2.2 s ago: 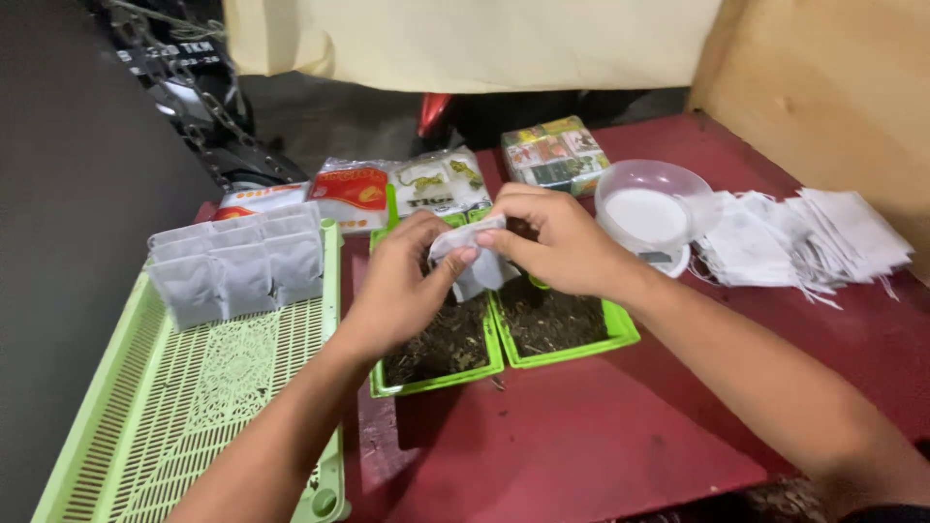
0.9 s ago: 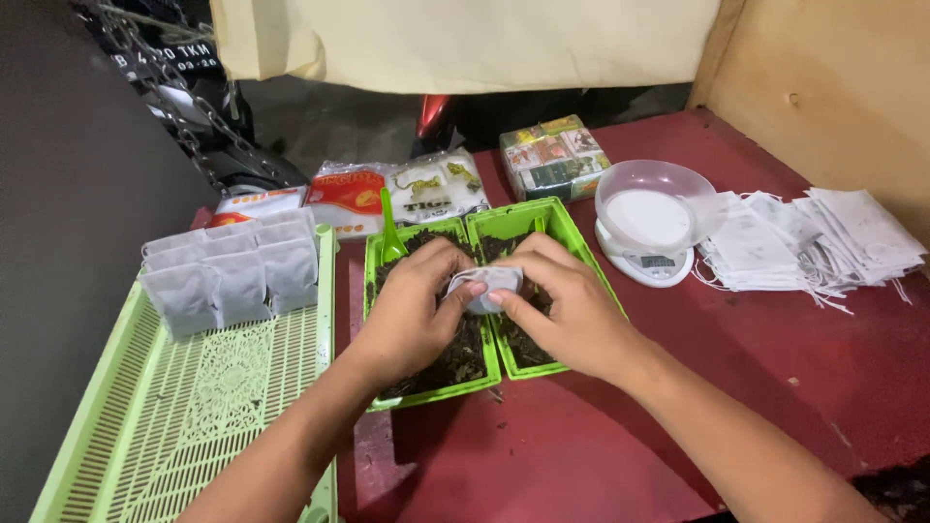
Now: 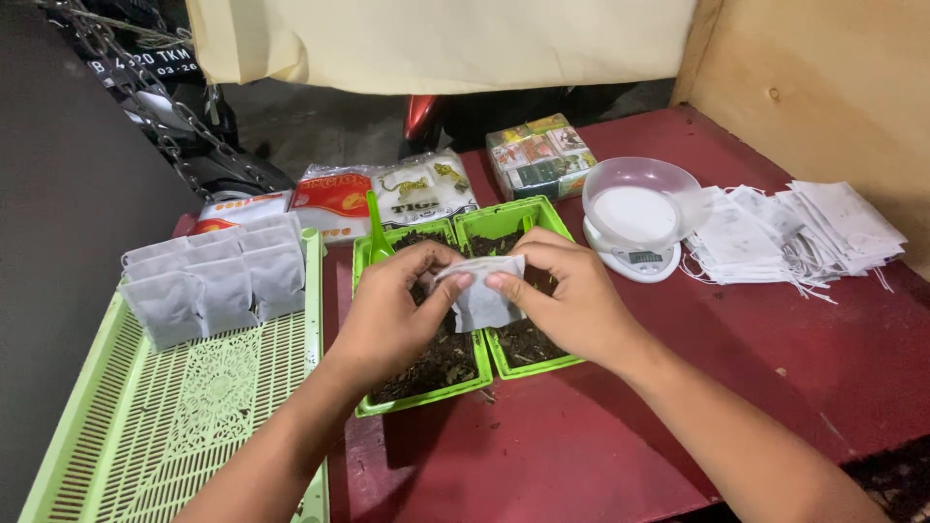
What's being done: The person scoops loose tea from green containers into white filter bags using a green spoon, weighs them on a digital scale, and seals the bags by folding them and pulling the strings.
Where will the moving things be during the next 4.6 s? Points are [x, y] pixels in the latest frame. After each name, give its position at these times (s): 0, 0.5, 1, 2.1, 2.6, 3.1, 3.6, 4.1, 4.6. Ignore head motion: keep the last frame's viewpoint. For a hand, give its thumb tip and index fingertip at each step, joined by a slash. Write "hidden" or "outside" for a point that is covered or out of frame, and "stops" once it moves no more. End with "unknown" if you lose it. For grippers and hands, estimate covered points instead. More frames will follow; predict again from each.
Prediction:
white filter bag: [482, 292] [491, 277] [470, 310] [512, 295] [520, 280] [522, 279] [513, 295] [497, 319] [471, 286]
left hand: [464, 276]/[465, 270] [449, 253]/[448, 259] [466, 266]/[474, 269] [400, 224]/[426, 253] [433, 243]/[430, 291] [432, 250]/[415, 226] [470, 306]/[468, 237] [473, 303]/[468, 302] [450, 266]/[445, 267]
right hand: [496, 276]/[499, 281] [505, 260]/[511, 272] [485, 292]/[483, 259] [507, 264]/[500, 264] [519, 248]/[515, 248] [522, 247]/[515, 248] [507, 267]/[497, 269] [482, 294]/[476, 288] [508, 270]/[502, 252]

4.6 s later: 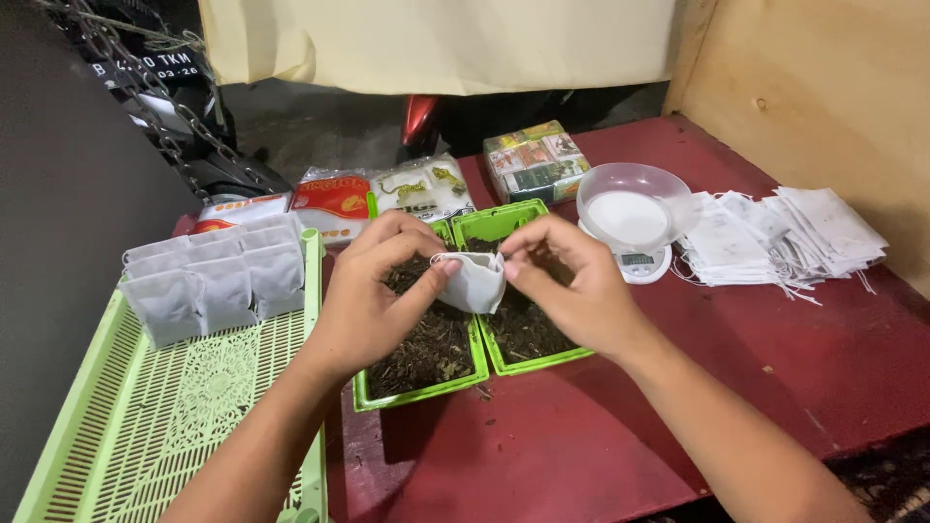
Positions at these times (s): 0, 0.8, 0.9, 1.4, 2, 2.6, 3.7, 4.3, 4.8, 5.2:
white filter bag: [471, 282] [487, 272] [495, 273] [566, 207] [627, 172] [624, 168] stops
left hand: [450, 264]/[445, 265] [451, 259]/[442, 262] [460, 258]/[453, 261] [534, 195]/[528, 195] [604, 158]/[600, 159] [609, 149]/[604, 149] [572, 294]/[584, 268] [588, 331]/[624, 285] [581, 326]/[617, 282] [584, 329]/[615, 275]
right hand: [506, 269]/[501, 251] [527, 246]/[525, 242] [531, 245]/[528, 241] [602, 182]/[608, 175] [658, 157]/[663, 155] [644, 143]/[648, 137] [575, 298]/[574, 304] [563, 343]/[552, 322] stops

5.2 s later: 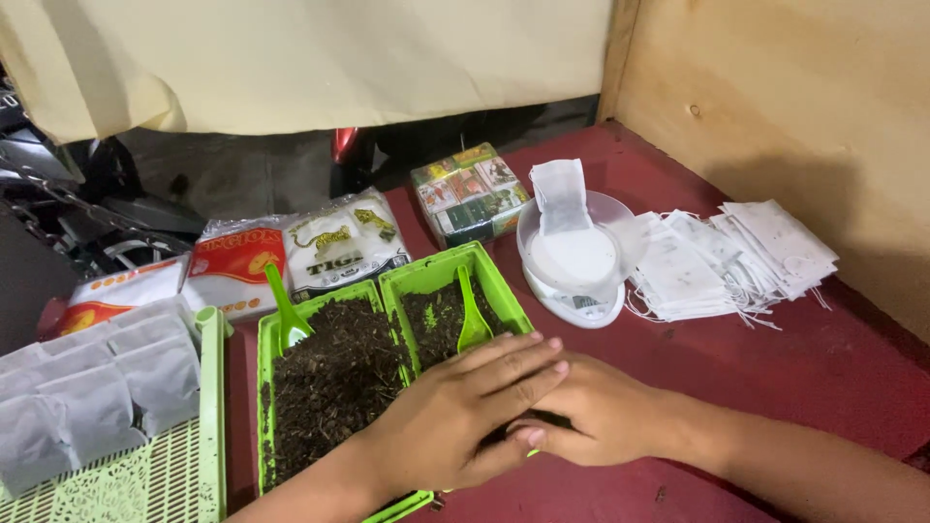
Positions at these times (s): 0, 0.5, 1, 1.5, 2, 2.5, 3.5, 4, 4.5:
white filter bag: [561, 195] [561, 195] [562, 194] [571, 190] [508, 197] [194, 319] [131, 442] [159, 404] [152, 409]
left hand: [538, 436]/[567, 366] [496, 350]/[510, 298] [542, 191]/[530, 167] [533, 176]/[527, 176] [454, 182]/[443, 177] [127, 304]/[116, 316] [73, 440]/[71, 439] [102, 392]/[104, 391] [96, 385]/[93, 375]
right hand: [519, 434]/[508, 414] [585, 250]/[577, 246] [578, 171]/[577, 162] [600, 169]/[601, 167] [537, 166]/[539, 163] [216, 261]/[231, 270] [148, 402]/[174, 397] [172, 360]/[193, 359] [154, 361]/[175, 352]

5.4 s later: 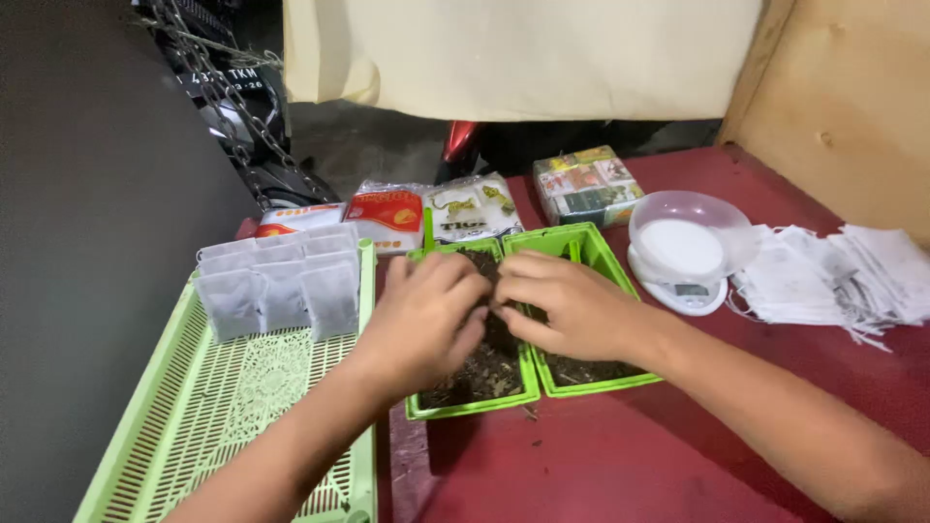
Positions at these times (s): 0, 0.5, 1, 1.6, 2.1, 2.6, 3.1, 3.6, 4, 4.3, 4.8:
white filter bag: hidden hidden hidden hidden [810, 252] [773, 242] [514, 243] [481, 236] [488, 273] [483, 263] [478, 249]
left hand: [480, 316]/[482, 298] [525, 344]/[518, 339] [652, 303]/[647, 293] [772, 298]/[765, 278] [785, 269]/[780, 264] [723, 242]/[720, 239] [497, 306]/[480, 264] [447, 264]/[441, 260] [467, 288]/[460, 281] [465, 285]/[454, 263] [454, 275]/[447, 279]
right hand: [504, 309]/[493, 306] [536, 343]/[553, 343] [660, 306]/[673, 300] [814, 302]/[813, 282] [829, 276]/[832, 264] [803, 238]/[822, 231] [540, 230]/[542, 227] [499, 253]/[502, 242] [496, 283]/[490, 250] [502, 246]/[494, 252] [507, 237]/[495, 213]

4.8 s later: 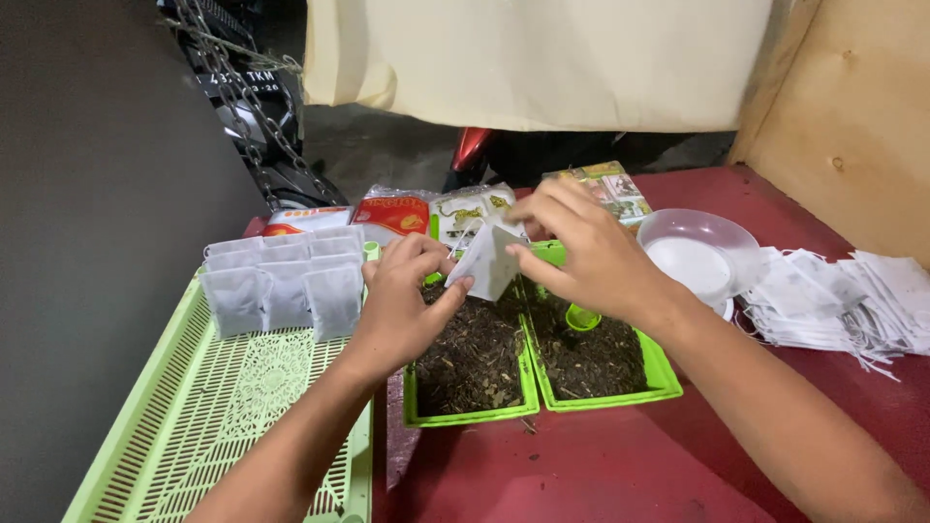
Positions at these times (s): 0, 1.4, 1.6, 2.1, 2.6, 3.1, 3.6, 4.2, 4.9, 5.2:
white filter bag: [488, 259] [474, 282] [477, 282] [486, 277] [477, 276] [472, 296] stops
left hand: [462, 283]/[455, 286] [478, 296]/[471, 301] [478, 295]/[472, 302] [468, 288]/[464, 293] [463, 286]/[462, 292] [501, 340]/[489, 259] [482, 328]/[493, 294] [487, 332]/[492, 301] [486, 324]/[482, 298] [485, 328]/[481, 300]
right hand: [518, 247]/[507, 223] [478, 282]/[496, 300] [491, 278]/[508, 293] [498, 284]/[506, 278] [485, 307]/[481, 287] [474, 308]/[470, 314] [488, 322]/[491, 331] [506, 331]/[500, 336] [533, 256]/[524, 256] [574, 271]/[557, 271]

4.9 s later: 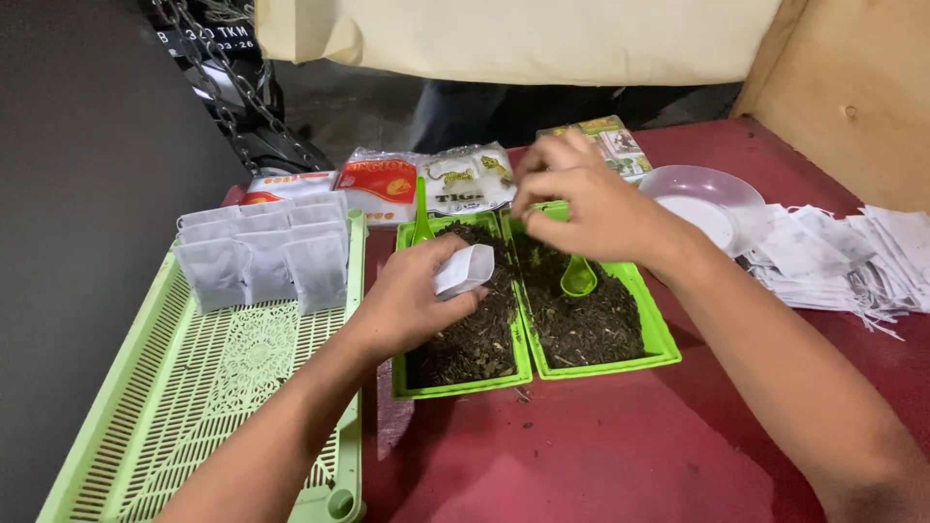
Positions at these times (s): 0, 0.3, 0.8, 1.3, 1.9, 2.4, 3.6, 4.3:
white filter bag: [464, 270] [462, 270] [463, 269] [462, 270] [462, 269] [461, 269] [491, 259] [532, 222]
green plastic spoon: [578, 272] [576, 268] [579, 264] [578, 265] [561, 239] [555, 242] [573, 272] [611, 176]
left hand: [477, 294]/[472, 265] [476, 297]/[472, 268] [474, 294]/[473, 267] [473, 296]/[470, 267] [476, 294]/[471, 266] [474, 290]/[472, 265] [496, 280]/[496, 252] [557, 244]/[544, 223]
right hand: [526, 219]/[517, 220] [570, 234]/[553, 235] [589, 239]/[578, 229] [594, 242]/[590, 233] [586, 217]/[594, 207] [580, 216]/[579, 211] [575, 246]/[570, 251] [635, 139]/[634, 149]

